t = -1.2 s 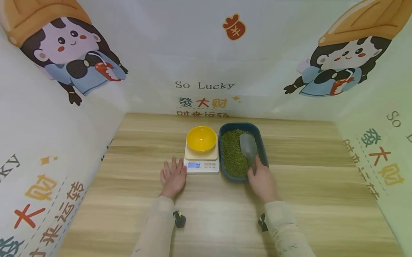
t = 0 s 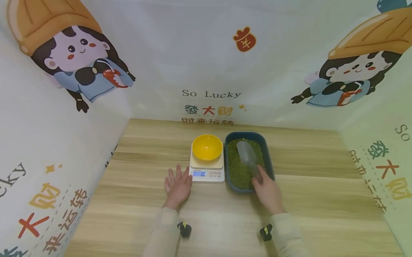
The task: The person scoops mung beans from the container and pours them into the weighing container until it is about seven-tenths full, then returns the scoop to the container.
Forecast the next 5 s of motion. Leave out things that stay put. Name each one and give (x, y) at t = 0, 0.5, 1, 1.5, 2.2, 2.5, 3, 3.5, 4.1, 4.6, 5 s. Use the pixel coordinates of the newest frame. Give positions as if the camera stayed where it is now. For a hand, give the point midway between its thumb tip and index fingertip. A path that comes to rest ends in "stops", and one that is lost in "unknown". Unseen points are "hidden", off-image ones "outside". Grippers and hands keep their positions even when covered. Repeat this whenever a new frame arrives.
translucent plastic scoop: (248, 156) (248, 151) (263, 160) (259, 169) (249, 160) (248, 156) (249, 155) (248, 153) (247, 151) (247, 149) (247, 148)
right hand: (247, 168) (251, 164) (266, 163) (258, 169) (248, 162) (245, 163) (245, 163) (245, 164) (245, 162) stops

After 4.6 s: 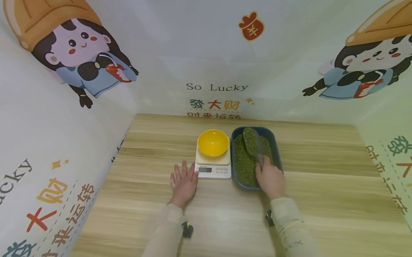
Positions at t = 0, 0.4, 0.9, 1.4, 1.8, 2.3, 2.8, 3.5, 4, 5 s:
translucent plastic scoop: (254, 145) (254, 144) (258, 141) (256, 142) (254, 143) (252, 144) (241, 151) (240, 150) (243, 147) (233, 149)
right hand: (252, 158) (252, 156) (253, 155) (253, 156) (251, 156) (250, 157) (243, 162) (245, 162) (243, 160) (235, 164)

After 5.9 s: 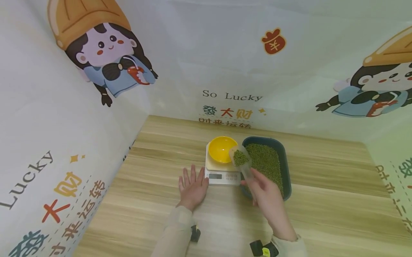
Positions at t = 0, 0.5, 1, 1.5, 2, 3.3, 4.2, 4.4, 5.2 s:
translucent plastic scoop: (242, 161) (239, 157) (239, 158) (240, 157) (239, 155) (239, 151) (237, 151) stops
right hand: (242, 169) (240, 165) (240, 165) (238, 165) (238, 163) (237, 158) (234, 161) stops

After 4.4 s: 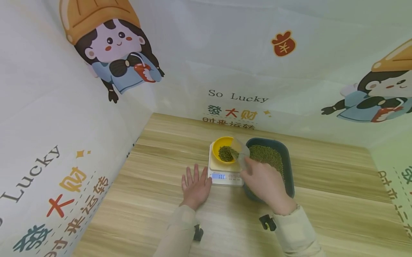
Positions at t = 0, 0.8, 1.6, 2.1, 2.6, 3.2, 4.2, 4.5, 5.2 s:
translucent plastic scoop: (241, 152) (241, 154) (265, 156) (269, 163) (279, 174) (275, 184) (264, 170) (263, 165) (261, 162)
right hand: (237, 161) (237, 162) (268, 166) (270, 177) (285, 181) (279, 185) (266, 173) (262, 169) (261, 169)

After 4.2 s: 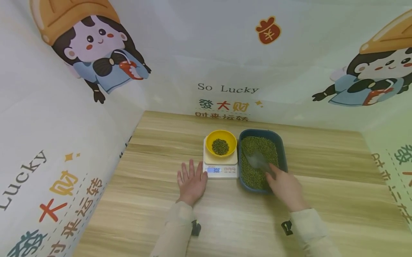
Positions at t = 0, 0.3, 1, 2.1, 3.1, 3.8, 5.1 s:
translucent plastic scoop: (257, 161) (256, 157) (255, 154) (255, 153) (256, 147) (261, 143) (260, 144)

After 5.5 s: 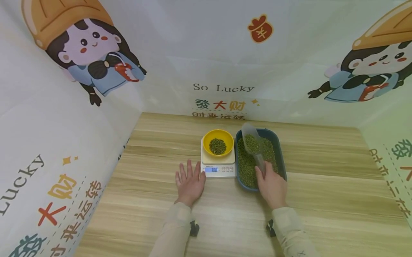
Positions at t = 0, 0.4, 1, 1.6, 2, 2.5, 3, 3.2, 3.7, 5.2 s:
translucent plastic scoop: (253, 144) (249, 148) (248, 150) (257, 141) (252, 136) (243, 137) (240, 142) (240, 142) (241, 142) (237, 139)
right hand: (252, 162) (250, 164) (249, 165) (253, 159) (253, 152) (250, 147) (248, 151) (249, 150) (249, 149) (245, 141)

